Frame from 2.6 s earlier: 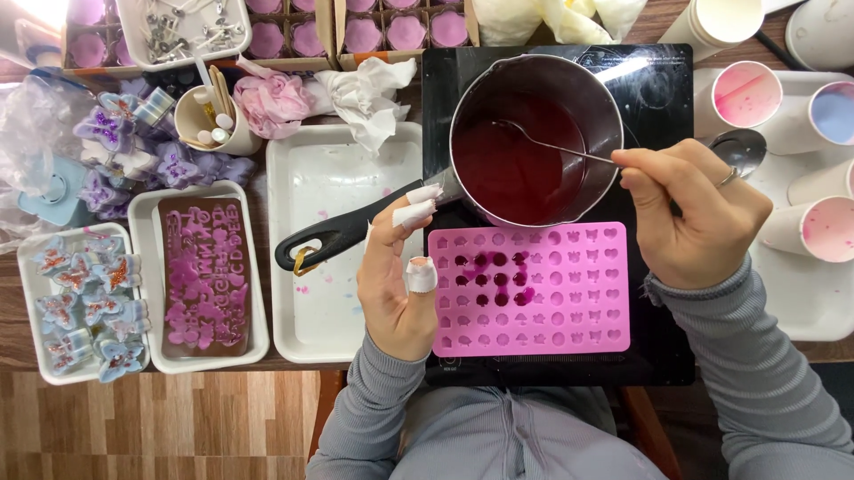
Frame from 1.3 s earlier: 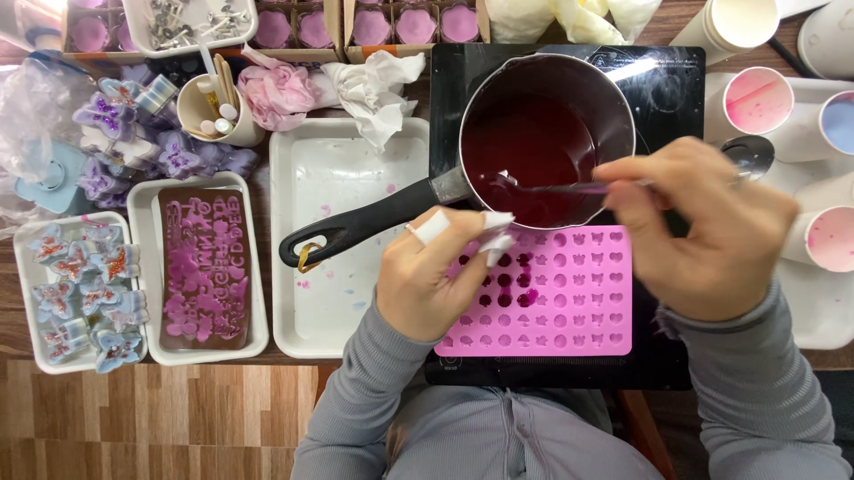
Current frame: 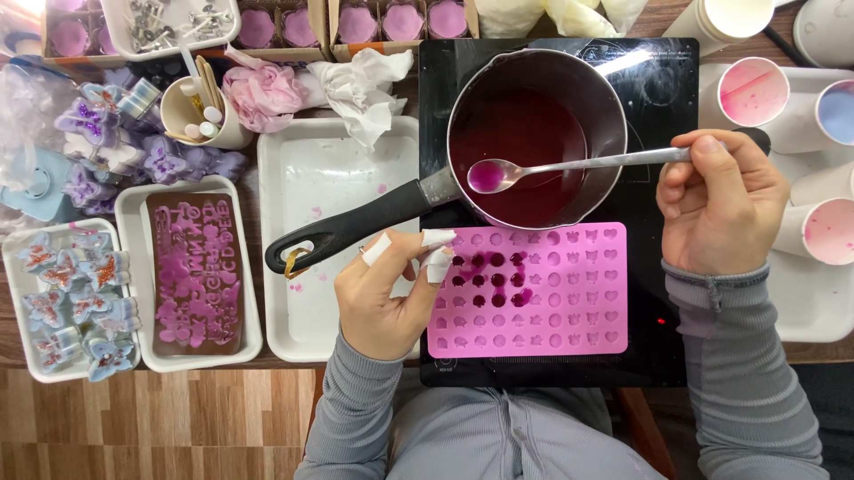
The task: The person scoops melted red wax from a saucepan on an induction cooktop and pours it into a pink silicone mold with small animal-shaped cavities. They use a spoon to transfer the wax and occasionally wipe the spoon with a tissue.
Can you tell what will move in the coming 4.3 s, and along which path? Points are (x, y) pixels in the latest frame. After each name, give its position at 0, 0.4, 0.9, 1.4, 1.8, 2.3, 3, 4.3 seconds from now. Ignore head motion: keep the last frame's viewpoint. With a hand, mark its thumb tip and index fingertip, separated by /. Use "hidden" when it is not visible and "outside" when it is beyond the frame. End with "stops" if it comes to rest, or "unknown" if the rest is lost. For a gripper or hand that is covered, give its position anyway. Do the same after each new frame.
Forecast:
long-handled metal spoon: (587, 164) (593, 167) (587, 172) (583, 170) (615, 194) (636, 264) (643, 265) (645, 259)
left hand: (448, 254)/(439, 234) (450, 254)/(442, 237) (472, 258)/(463, 240) (471, 253)/(468, 237) (470, 254)/(469, 236) (462, 251)/(464, 238) stops
right hand: (711, 139)/(685, 152) (723, 153)/(702, 158) (718, 152)/(692, 160) (716, 150)/(694, 153) (759, 176)/(730, 183) (762, 243)/(737, 250) (741, 245)/(720, 251) (751, 245)/(735, 253)

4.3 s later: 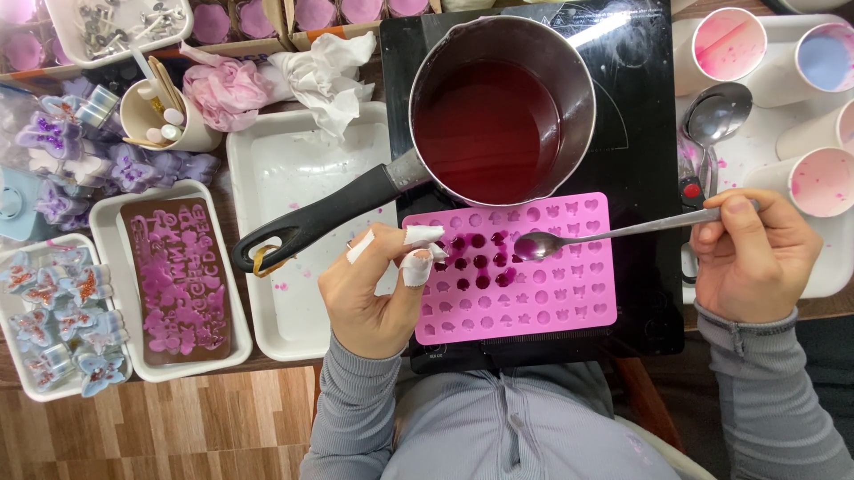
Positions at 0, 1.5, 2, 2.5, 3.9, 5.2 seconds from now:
long-handled metal spoon: (627, 231) (634, 224) (608, 260) (650, 233) (548, 128) (612, 221)
right hand: (733, 206)/(718, 216) (739, 202)/(717, 211) (718, 260)/(716, 256) (794, 224)/(767, 239) (669, 92)/(648, 95) (724, 194)/(701, 203)

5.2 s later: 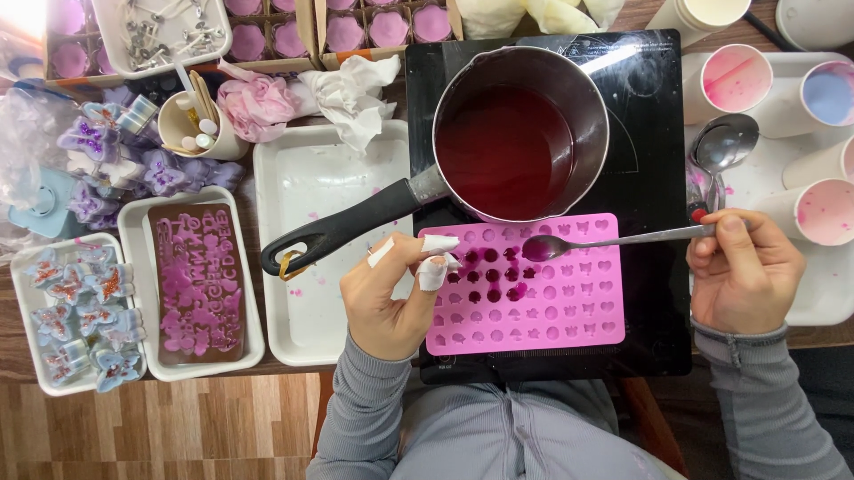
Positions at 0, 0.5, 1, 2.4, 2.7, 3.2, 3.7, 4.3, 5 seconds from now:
long-handled metal spoon: (622, 240) (633, 241) (631, 238) (477, 183) (491, 186) (473, 185) (492, 199) (500, 199) (581, 109)
left hand: (440, 252)/(441, 241) (440, 252)/(443, 238) (437, 251)/(441, 237) (471, 232)/(469, 190) (453, 222)/(456, 194) (458, 210)/(446, 192) (457, 241)/(463, 218) (485, 240)/(484, 222) (419, 222)/(411, 194)
right hand: (730, 217)/(708, 225) (736, 224)/(717, 234) (745, 218)/(729, 228) (477, 250)/(480, 221) (494, 257)/(501, 215) (593, 245)/(596, 197) (549, 284)/(574, 217) (586, 333)/(632, 303) (638, 99)/(627, 103)

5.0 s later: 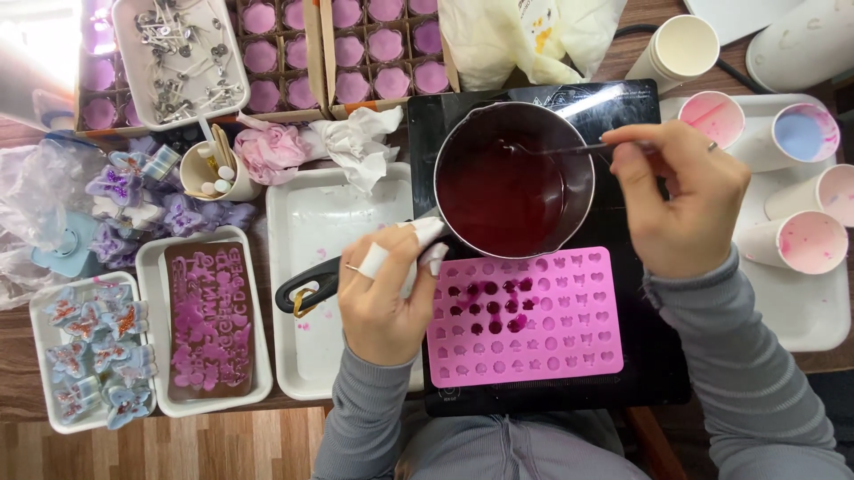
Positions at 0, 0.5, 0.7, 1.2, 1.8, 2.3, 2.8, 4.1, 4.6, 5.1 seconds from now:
long-handled metal spoon: (576, 149) (558, 194) (577, 154) (548, 197) (557, 192) (603, 226) (585, 271) (581, 262) stops
left hand: (431, 252)/(425, 226) (420, 243)/(414, 224) (414, 243)/(410, 222) (407, 245)/(396, 213) (413, 250)/(404, 231) (423, 251)/(414, 234) (419, 252)/(412, 233) (419, 250)/(404, 233) stops
right hand: (627, 141)/(617, 145) (627, 155)/(613, 158) (655, 131)/(637, 137) (614, 160)/(595, 165) (658, 166)/(637, 168) (718, 204)/(697, 213) (686, 242)/(664, 248) (666, 244)/(646, 249) stops

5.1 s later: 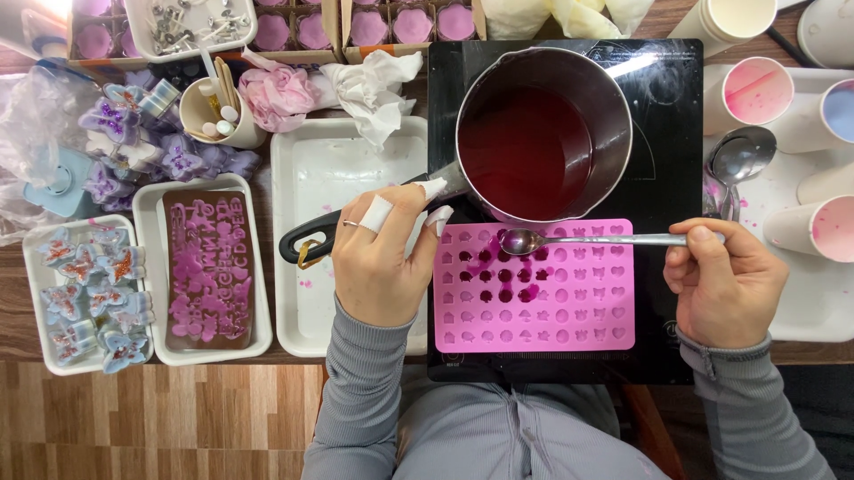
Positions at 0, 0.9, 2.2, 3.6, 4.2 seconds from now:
long-handled metal spoon: (608, 240) (599, 247) (559, 274) (586, 120) (568, 139)
right hand: (700, 228)/(679, 232) (689, 238)/(667, 242) (638, 295)/(644, 288) (669, 58)/(649, 75) (668, 70)/(647, 81)

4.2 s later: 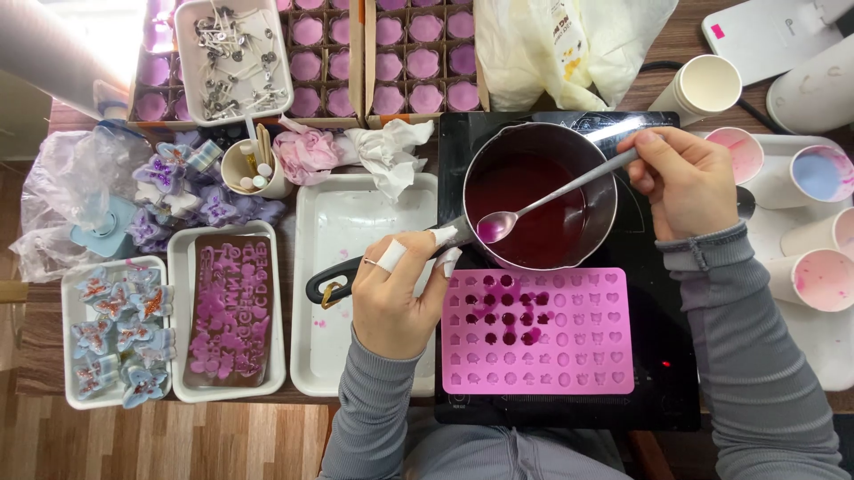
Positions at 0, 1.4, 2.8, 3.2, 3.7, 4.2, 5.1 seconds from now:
long-handled metal spoon: (563, 191) (583, 280) (580, 274) (586, 275) (586, 287) (617, 288) (552, 201)
left hand: (448, 254)/(438, 239) (450, 254)/(438, 237) (449, 254)/(439, 237) (449, 254)/(439, 237) (448, 253)/(438, 236) (449, 253)/(437, 236) (475, 246)/(474, 219)
right hand: (646, 136)/(629, 144) (671, 248)/(652, 251) (667, 253)/(648, 256) (666, 258)/(648, 261) (666, 279)/(650, 282) (712, 272)/(686, 274) (579, 211)/(583, 201)

